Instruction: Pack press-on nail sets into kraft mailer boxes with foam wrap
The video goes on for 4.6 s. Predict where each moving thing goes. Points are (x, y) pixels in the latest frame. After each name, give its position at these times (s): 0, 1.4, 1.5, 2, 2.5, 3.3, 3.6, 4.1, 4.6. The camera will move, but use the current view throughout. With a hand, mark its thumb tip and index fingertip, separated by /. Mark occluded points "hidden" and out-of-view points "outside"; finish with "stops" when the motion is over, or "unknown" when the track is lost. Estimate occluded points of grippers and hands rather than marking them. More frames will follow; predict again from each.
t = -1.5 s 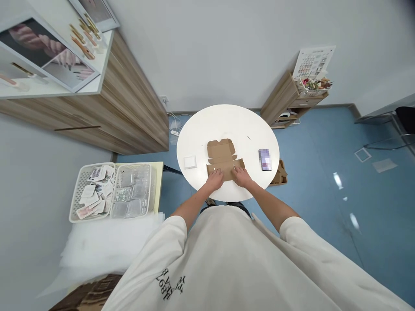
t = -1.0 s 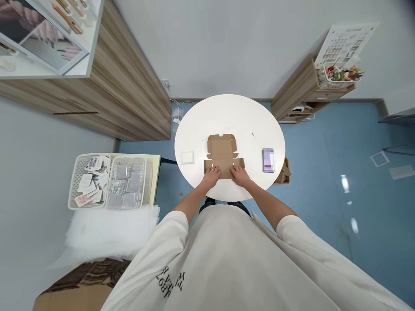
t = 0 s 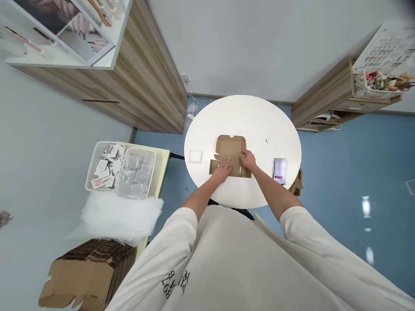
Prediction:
right hand: (242, 156)/(242, 152) (248, 176)/(247, 165) (249, 177)/(247, 166) (245, 173)/(243, 167) (240, 170)/(241, 161) (240, 171)/(240, 167) (241, 171)/(240, 167) (236, 177)/(237, 166) (236, 178)/(234, 164)

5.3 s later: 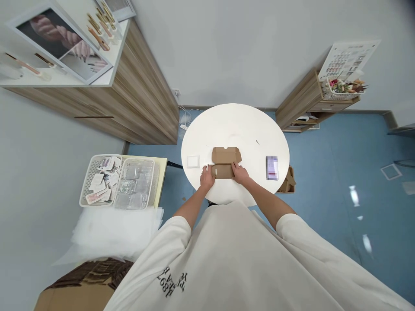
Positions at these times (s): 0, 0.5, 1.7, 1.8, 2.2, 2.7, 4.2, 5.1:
white foam-wrapped nail set: (193, 162) (193, 162) (193, 162) (193, 162) (193, 162) (193, 162) (225, 168) (227, 169)
left hand: (213, 177)/(211, 166) (217, 180)/(219, 168) (216, 178)/(220, 175) (215, 178)/(218, 176) (215, 178)/(217, 176) (207, 172)/(207, 165) (221, 170)/(222, 166) (227, 178)/(231, 172)

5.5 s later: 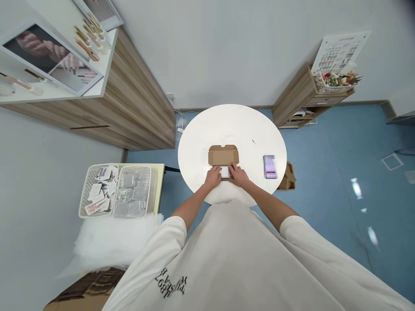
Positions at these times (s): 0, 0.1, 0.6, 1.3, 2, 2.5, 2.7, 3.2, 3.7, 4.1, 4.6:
kraft cardboard mailer box: (224, 162) (223, 162) (223, 163) (225, 165) (224, 172) (224, 173) (224, 172) (225, 168) stops
left hand: (219, 174)/(222, 170) (213, 169)/(214, 165) (215, 163)/(216, 158) (208, 154)/(213, 155) (213, 179)/(216, 173) (217, 184)/(217, 174) (218, 183)/(216, 170) (215, 169)/(215, 162) (214, 169)/(216, 162) (213, 169)/(217, 162) (218, 177)/(215, 162)
right hand: (228, 179)/(228, 166) (231, 174)/(233, 164) (233, 164)/(232, 158) (244, 154)/(235, 156) (235, 178)/(233, 174) (234, 183)/(233, 175) (233, 180)/(233, 173) (239, 170)/(237, 163) (239, 169)/(237, 162) (239, 169)/(237, 162) (233, 175)/(236, 161)

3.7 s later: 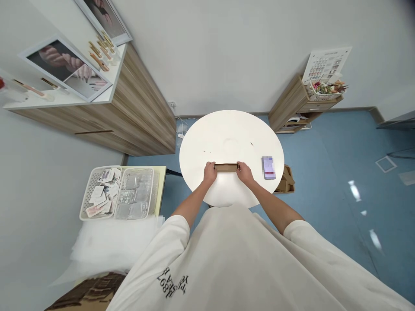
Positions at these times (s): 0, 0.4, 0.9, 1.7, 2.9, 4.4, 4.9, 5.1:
kraft cardboard mailer box: (226, 168) (226, 167) (226, 167) (224, 172) (236, 173) (325, 182) (303, 174) (303, 174)
left hand: (215, 170)/(217, 163) (214, 169)/(217, 163) (218, 178)/(216, 163) (215, 178)/(216, 170) (228, 184)/(227, 173) unknown
right hand: (239, 169)/(236, 163) (239, 169)/(236, 162) (233, 175)/(236, 162) (233, 174)/(234, 170) (244, 183)/(243, 179) (336, 188)/(335, 183) (324, 187)/(321, 182) (310, 184)/(306, 180)

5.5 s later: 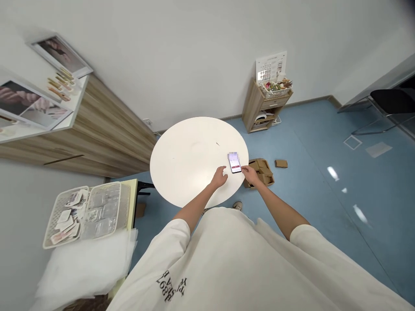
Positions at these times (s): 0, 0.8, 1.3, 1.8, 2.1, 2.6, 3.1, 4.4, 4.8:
clear hinged plastic case: hidden hidden hidden hidden hidden (103, 211) (97, 211) (195, 176) (201, 177)
left hand: (227, 176)/(227, 167) (191, 186)/(190, 178) (174, 204)/(172, 196) (128, 217)/(131, 208) (101, 227)/(102, 217) (101, 226)/(103, 217) (99, 228)/(100, 219) (191, 186)/(192, 180) (199, 185)/(199, 180)
right hand: (243, 171)/(240, 169) (207, 179)/(205, 178) (188, 191)/(185, 190) (145, 202)/(143, 202) (117, 211)/(115, 211) (111, 211)/(111, 206) (103, 211)/(106, 211) (201, 177)/(202, 176) (209, 178)/(209, 178)

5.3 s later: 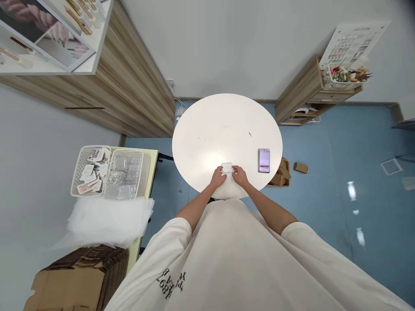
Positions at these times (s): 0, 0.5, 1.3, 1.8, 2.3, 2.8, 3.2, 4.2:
left hand: (225, 175)/(223, 168) (220, 166)/(220, 165) (220, 166)/(221, 165) (220, 173)/(217, 164) (219, 178)/(218, 171) (221, 174)/(219, 168) (211, 177)/(210, 171) (131, 192)/(131, 184)
right hand: (234, 173)/(232, 167) (230, 167)/(227, 168) (231, 170)/(229, 171) (232, 167)/(229, 164) (231, 176)/(228, 173) (229, 173)/(228, 169) (232, 173)/(229, 170) (144, 186)/(141, 184)

